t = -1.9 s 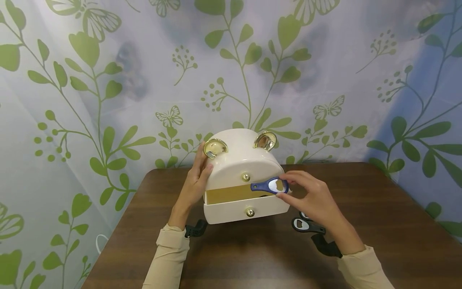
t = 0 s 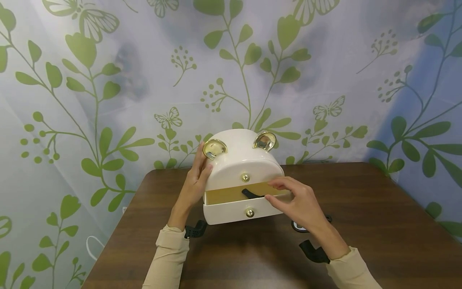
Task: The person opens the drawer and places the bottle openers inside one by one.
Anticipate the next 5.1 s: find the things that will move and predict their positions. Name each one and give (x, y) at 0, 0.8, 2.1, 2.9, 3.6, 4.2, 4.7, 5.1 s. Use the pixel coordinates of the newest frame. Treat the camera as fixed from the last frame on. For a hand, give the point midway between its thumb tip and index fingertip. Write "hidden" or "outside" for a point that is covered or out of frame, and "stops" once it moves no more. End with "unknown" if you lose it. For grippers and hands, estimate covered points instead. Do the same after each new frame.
white rectangular drawer with gold knob: (248, 206) (248, 206) (247, 206) (247, 205) (246, 203) (246, 200) (245, 198) (244, 196)
right hand: (271, 193) (267, 198) (255, 215) (255, 215) (253, 211) (251, 207) (251, 203) (249, 201)

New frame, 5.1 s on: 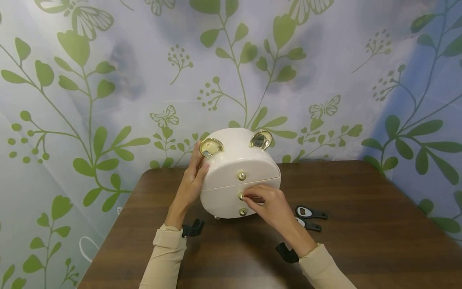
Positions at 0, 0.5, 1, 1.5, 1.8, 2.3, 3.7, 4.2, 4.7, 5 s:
right hand: (246, 200) (246, 199) (245, 198) (247, 199) (248, 204) (247, 213) (245, 215) stops

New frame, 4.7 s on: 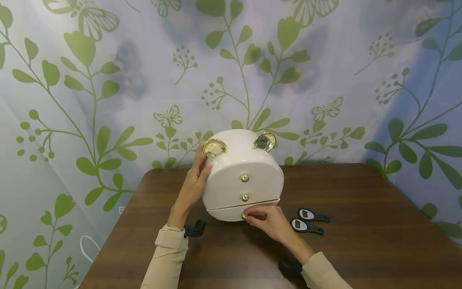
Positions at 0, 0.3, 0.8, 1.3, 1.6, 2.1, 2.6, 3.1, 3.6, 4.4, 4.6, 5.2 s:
right hand: (247, 217) (247, 218) (247, 226) (245, 222) (246, 220) (246, 223) (246, 225) (248, 232) (249, 236) (256, 223) (260, 218) (270, 209)

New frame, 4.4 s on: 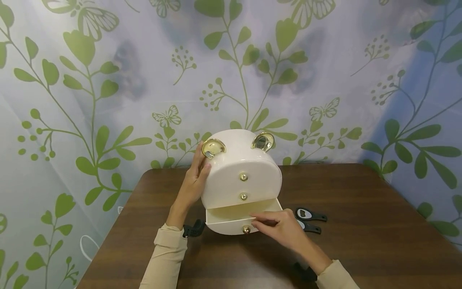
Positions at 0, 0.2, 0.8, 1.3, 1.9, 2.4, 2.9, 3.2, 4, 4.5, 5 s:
right hand: (254, 221) (258, 217) (268, 208) (276, 202) (287, 199) (296, 200) (301, 204) (304, 207) (306, 210) stops

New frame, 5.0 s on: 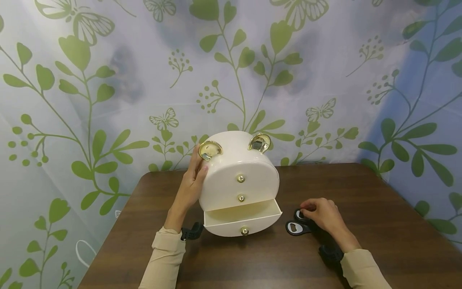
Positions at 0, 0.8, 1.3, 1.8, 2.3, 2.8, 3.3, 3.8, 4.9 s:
black bottle opener: (304, 215) (303, 207) (300, 202) (298, 200) (293, 200) (283, 200) (271, 203) (260, 206) (249, 212)
right hand: (305, 210) (305, 202) (302, 196) (299, 194) (294, 194) (283, 195) (270, 199) (258, 202) (247, 210)

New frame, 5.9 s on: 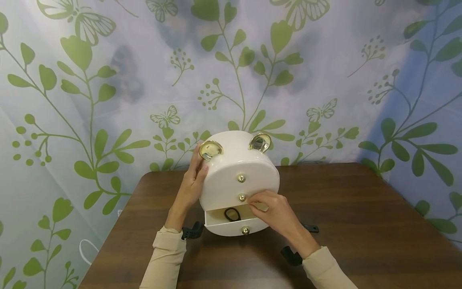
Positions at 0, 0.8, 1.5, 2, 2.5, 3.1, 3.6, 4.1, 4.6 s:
right hand: (252, 207) (268, 205) (282, 204) (290, 207) (295, 215) (295, 220) stops

